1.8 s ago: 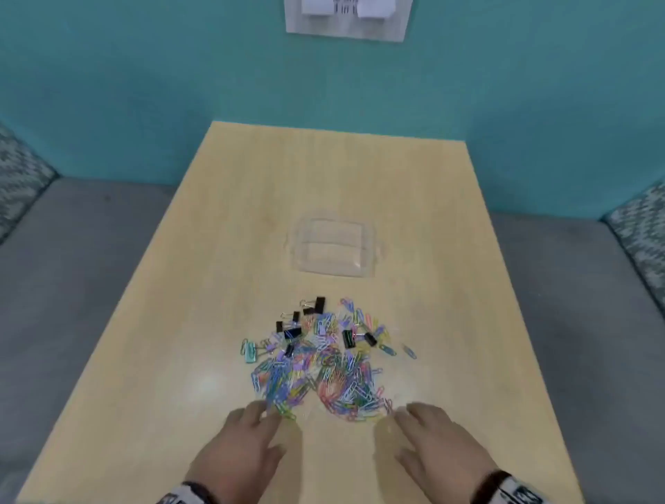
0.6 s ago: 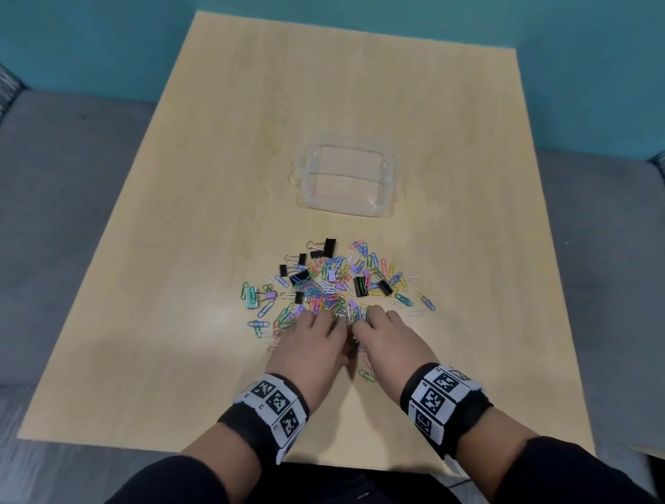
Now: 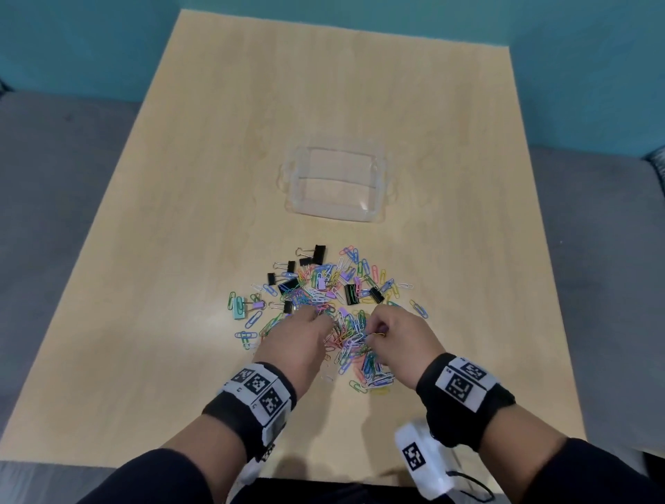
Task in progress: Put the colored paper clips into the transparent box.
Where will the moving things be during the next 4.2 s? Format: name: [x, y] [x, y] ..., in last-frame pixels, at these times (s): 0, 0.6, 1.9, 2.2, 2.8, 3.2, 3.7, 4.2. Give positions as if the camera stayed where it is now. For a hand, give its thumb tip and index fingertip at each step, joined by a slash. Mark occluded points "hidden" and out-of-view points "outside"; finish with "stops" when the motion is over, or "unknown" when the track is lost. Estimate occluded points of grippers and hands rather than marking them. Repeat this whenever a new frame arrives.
bunch of colored paper clips: [328, 322] [313, 249] [332, 190] [332, 190] [332, 190] [332, 190] [332, 190] hidden
bunch of colored paper clips: [367, 331] [378, 251] [360, 201] [360, 201] [360, 201] [360, 201] [360, 201] hidden
bunch of colored paper clips: hidden hidden hidden hidden [298, 330] [300, 338] [301, 324] [309, 189]
bunch of colored paper clips: hidden hidden hidden hidden [367, 332] [354, 334] [363, 330] [369, 183]
pile of colored paper clips: [338, 322] [338, 322] [325, 309] [328, 310] [329, 321] stops
left hand: [307, 341]/[318, 337] [305, 261]/[310, 253] [315, 370]/[330, 320] [293, 358]/[312, 350] [301, 333]/[311, 337] [300, 339]/[307, 342] [307, 331]/[314, 333] [308, 187]/[310, 180]
right hand: [374, 338]/[371, 337] [376, 250]/[380, 243] [353, 364]/[342, 317] [367, 366]/[350, 338] [370, 339]/[366, 339] [382, 384]/[352, 342] [358, 334]/[356, 332] [367, 180]/[368, 174]

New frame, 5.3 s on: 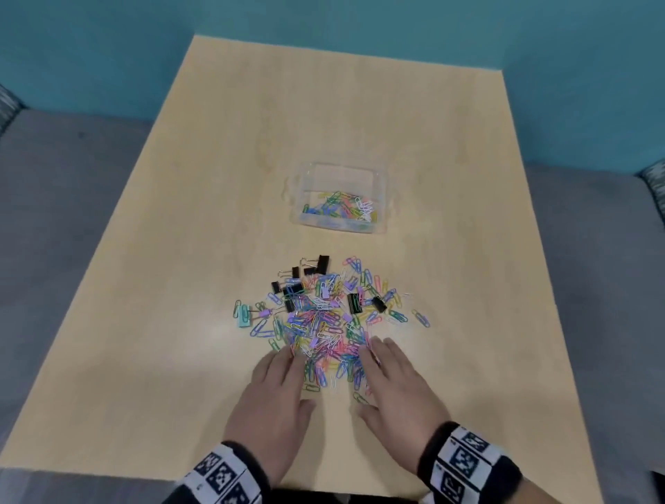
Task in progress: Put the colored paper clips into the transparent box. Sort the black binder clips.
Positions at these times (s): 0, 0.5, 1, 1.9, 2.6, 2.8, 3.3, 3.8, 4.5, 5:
bunch of colored paper clips: hidden hidden hidden [312, 245] [331, 202] [331, 202] [331, 202] hidden hidden hidden
bunch of colored paper clips: hidden hidden hidden [375, 246] [355, 204] [355, 204] [355, 204] hidden hidden hidden
pile of colored paper clips: [330, 330] [332, 319] [332, 319] [333, 339] [333, 339] [333, 339] [333, 342] [338, 343] stops
left hand: [309, 411]/[300, 362] [327, 381]/[341, 334] [308, 373]/[327, 364] [314, 246]/[315, 242] [276, 365]/[281, 338] [300, 423]/[286, 382] [296, 373]/[279, 330] [306, 377]/[290, 335] [318, 397]/[308, 358] [314, 401]/[303, 363]
right hand: [358, 401]/[362, 343] [362, 377]/[347, 340] [373, 370]/[361, 360] [375, 248]/[379, 241] [417, 328]/[421, 301] [399, 358]/[412, 321] [421, 328]/[404, 288] [402, 354]/[397, 317] [408, 360]/[396, 331] [416, 361]/[398, 327]

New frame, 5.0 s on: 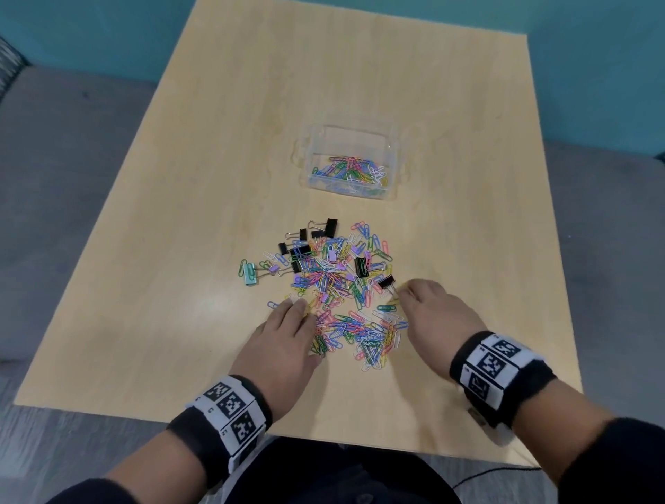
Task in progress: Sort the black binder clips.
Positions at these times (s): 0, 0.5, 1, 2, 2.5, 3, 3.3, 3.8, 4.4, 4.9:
black binder clip: [387, 282] [386, 285] [427, 262] stops
small purple binder clip: hidden hidden hidden [312, 302] [303, 302] [293, 303] [265, 286] [269, 292] stops
pile of colored paper clips: [347, 303] [345, 306] [348, 305] [343, 308] [337, 312] [337, 312] [337, 312] [343, 319] [337, 305] [343, 324]
left hand: [318, 356]/[308, 323] [321, 374]/[318, 329] [323, 356]/[317, 320] [293, 342]/[297, 323] [284, 324]/[311, 288] [265, 325]/[292, 309] [250, 317]/[263, 296] [317, 387]/[310, 340] [327, 335]/[320, 308] [335, 341]/[328, 298]
right hand: [420, 324]/[403, 292] [393, 338]/[383, 304] [413, 327]/[401, 288] [397, 347]/[383, 314] [402, 346]/[387, 316] [402, 350]/[386, 320] [410, 349]/[393, 318] [392, 356]/[386, 316] [359, 353]/[349, 315] [364, 344]/[356, 303]

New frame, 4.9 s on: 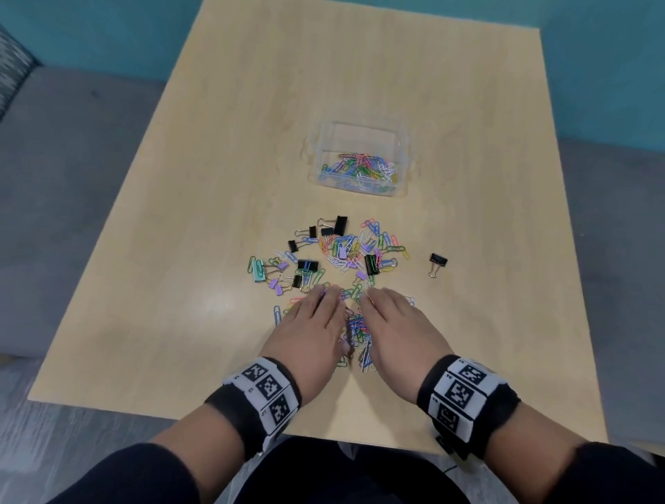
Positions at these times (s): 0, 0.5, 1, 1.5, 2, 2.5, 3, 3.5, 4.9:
large black binder clip: [372, 265] [372, 265] [372, 265] [394, 259] [385, 270] [387, 274] [379, 275] [381, 290] hidden
small purple binder clip: [361, 275] [361, 275] [358, 274] [446, 275] stops
pile of colored paper clips: [355, 322] [363, 331] [355, 352] [371, 332] stops
left hand: [345, 339]/[339, 296] [353, 331]/[354, 302] [348, 315]/[352, 308] [371, 302]/[386, 282] [365, 318]/[376, 303] [356, 298]/[370, 294] [347, 299]/[350, 301] [334, 304]/[341, 301] [318, 356]/[333, 343]
right hand: [376, 342]/[366, 301] [382, 350]/[372, 307] [374, 358]/[358, 328] [416, 334]/[401, 309] [431, 328]/[419, 295] [409, 327]/[391, 293] [371, 280]/[390, 262] [389, 283]/[387, 282] [408, 280]/[385, 234]

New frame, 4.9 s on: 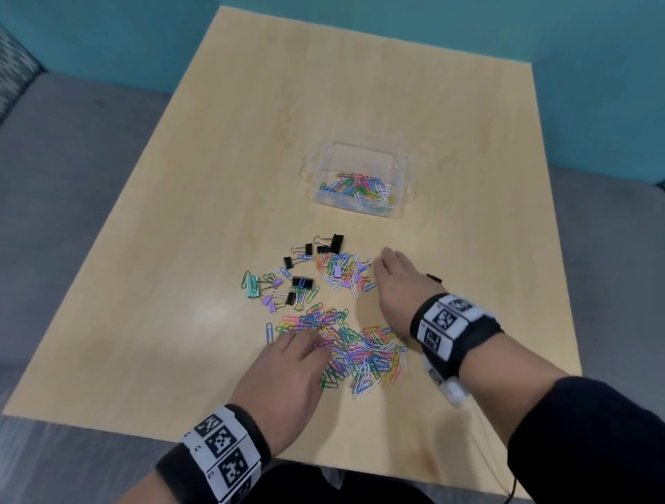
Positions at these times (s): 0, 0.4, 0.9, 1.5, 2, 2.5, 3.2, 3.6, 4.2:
left hand: [310, 377]/[325, 363] [309, 384]/[325, 370] [310, 382]/[327, 368] [309, 391]/[327, 375] [304, 391]/[325, 373] [312, 398]/[332, 381] [316, 404]/[335, 386] [314, 402]/[334, 389] [304, 405]/[323, 389]
right hand: [401, 302]/[380, 254] [382, 305]/[372, 262] [389, 308]/[376, 274] [381, 335]/[379, 310] [410, 313]/[406, 278] [398, 323]/[403, 269] [385, 350]/[383, 295] [383, 353]/[388, 318] [370, 286]/[350, 250]

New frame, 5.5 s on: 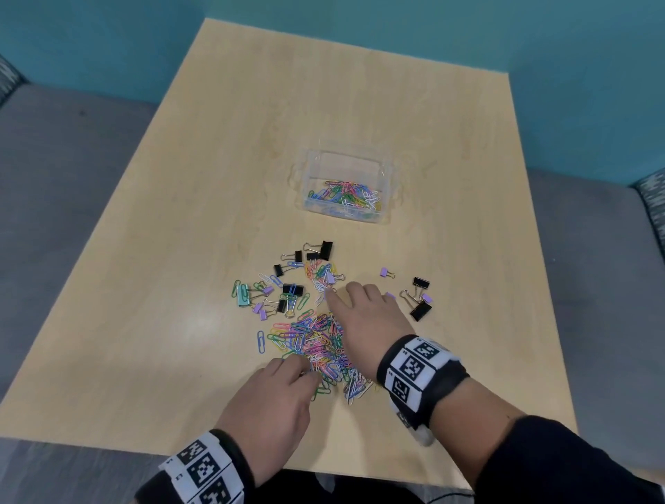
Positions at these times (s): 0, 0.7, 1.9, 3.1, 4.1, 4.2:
lilac binder clip: [329, 279] [340, 276] [378, 268] [378, 268] hidden hidden
left hand: [296, 406]/[313, 392] [296, 407]/[315, 391] [301, 408]/[319, 389] [281, 414]/[303, 397] [315, 270]/[318, 268] [314, 269]/[316, 268]
right hand: [353, 334]/[333, 291] [360, 316]/[355, 271] [330, 335]/[334, 302] [332, 299]/[316, 269] [339, 275]/[335, 270] [341, 275]/[333, 272]

